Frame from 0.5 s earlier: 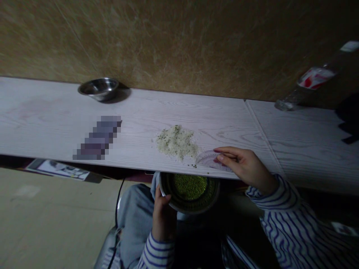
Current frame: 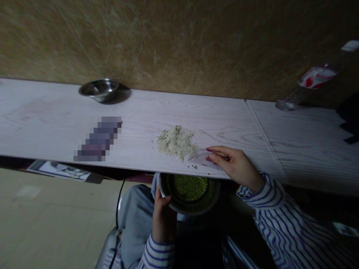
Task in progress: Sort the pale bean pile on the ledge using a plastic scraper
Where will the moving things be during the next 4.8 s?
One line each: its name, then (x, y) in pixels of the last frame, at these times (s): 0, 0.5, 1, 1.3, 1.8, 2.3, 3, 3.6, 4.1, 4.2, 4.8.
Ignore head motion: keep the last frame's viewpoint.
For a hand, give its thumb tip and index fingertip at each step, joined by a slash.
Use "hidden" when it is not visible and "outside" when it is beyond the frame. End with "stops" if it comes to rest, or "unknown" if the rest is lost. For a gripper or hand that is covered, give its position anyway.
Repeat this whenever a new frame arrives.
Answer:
clear plastic scraper: (202, 158) (206, 155) (203, 158) (202, 156) (196, 157) (200, 151) (197, 152) (194, 156) stops
right hand: (209, 156)/(204, 151) (211, 152)/(207, 147) (209, 155)/(205, 150) (209, 153)/(204, 148) (202, 155)/(197, 149) (205, 149)/(202, 144) (204, 149)/(198, 146) (203, 152)/(195, 149) stops

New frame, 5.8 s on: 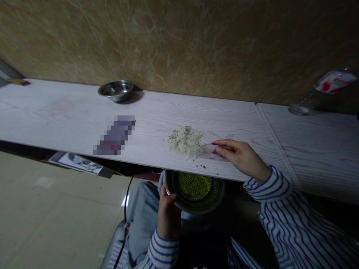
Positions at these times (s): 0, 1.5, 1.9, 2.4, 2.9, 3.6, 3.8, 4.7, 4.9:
clear plastic scraper: (208, 152) (206, 156) (204, 157) (206, 155) (206, 157) (224, 153) (229, 158) (206, 166) (204, 164)
left hand: (175, 192)/(171, 176) (174, 193)/(171, 175) (173, 193)/(170, 175) (174, 193)/(170, 176) (173, 193)/(169, 178) (178, 196)/(175, 179) (178, 195)/(174, 178) (175, 198)/(170, 181) (172, 199)/(167, 182)
right hand: (214, 148)/(209, 144) (214, 152)/(206, 150) (213, 153)/(205, 152) (213, 150)/(205, 148) (213, 153)/(205, 150) (231, 152)/(227, 148) (237, 158)/(234, 153) (215, 167)/(211, 160) (213, 163)/(208, 157)

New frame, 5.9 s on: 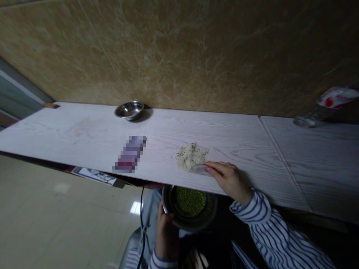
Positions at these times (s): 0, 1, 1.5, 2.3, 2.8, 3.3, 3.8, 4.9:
clear plastic scraper: (200, 169) (196, 132) (190, 142) (193, 151) (197, 158) (200, 167) (215, 161) (216, 167)
left hand: (172, 210)/(168, 192) (174, 201)/(172, 185) (171, 200)/(169, 185) (174, 203)/(170, 185) (176, 205)/(171, 187) (175, 206)/(172, 188) (176, 205)/(173, 189) (179, 205)/(175, 189)
right hand: (208, 167)/(201, 165) (200, 129)/(196, 127) (193, 137)/(190, 137) (197, 148)/(192, 148) (203, 154)/(197, 154) (209, 163)/(202, 162) (222, 159)/(216, 156) (223, 165)/(219, 161)

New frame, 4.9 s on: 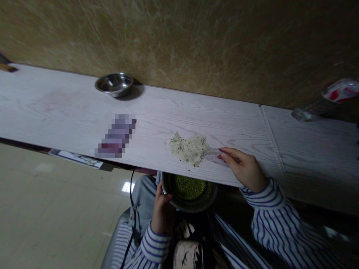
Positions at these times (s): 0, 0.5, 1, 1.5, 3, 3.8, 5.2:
clear plastic scraper: (213, 155) (214, 160) (215, 166) (211, 167) (203, 170) (211, 156) (210, 166)
right hand: (221, 154)/(217, 150) (222, 158)/(217, 155) (225, 164)/(219, 160) (219, 165)/(213, 161) (213, 169)/(206, 164) (218, 154)/(214, 150) (217, 164)/(212, 161)

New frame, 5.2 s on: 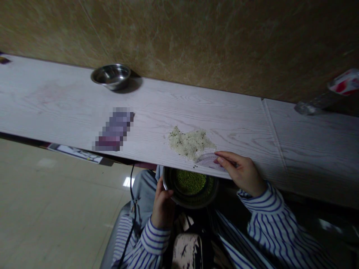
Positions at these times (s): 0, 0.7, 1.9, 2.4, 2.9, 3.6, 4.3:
clear plastic scraper: (210, 160) (205, 161) (214, 158) (213, 160) (214, 162) (213, 160) (216, 150)
right hand: (217, 158)/(212, 155) (214, 158)/(208, 154) (223, 156)/(218, 152) (222, 158)/(217, 154) (224, 161)/(218, 157) (222, 157)/(217, 154) (223, 148)/(219, 145)

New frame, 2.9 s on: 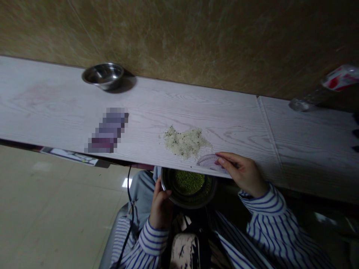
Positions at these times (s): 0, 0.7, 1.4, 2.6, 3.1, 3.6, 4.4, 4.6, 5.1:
clear plastic scraper: (210, 161) (209, 159) (211, 149) (210, 156) (206, 158) (205, 153) (208, 151) (210, 148) (205, 150)
right hand: (219, 160)/(214, 156) (218, 156)/(213, 153) (218, 147)/(215, 144) (218, 154)/(213, 150) (214, 156)/(209, 153) (214, 150)/(209, 146) (214, 148)/(211, 145) (216, 146)/(213, 143) (212, 147)/(208, 144)

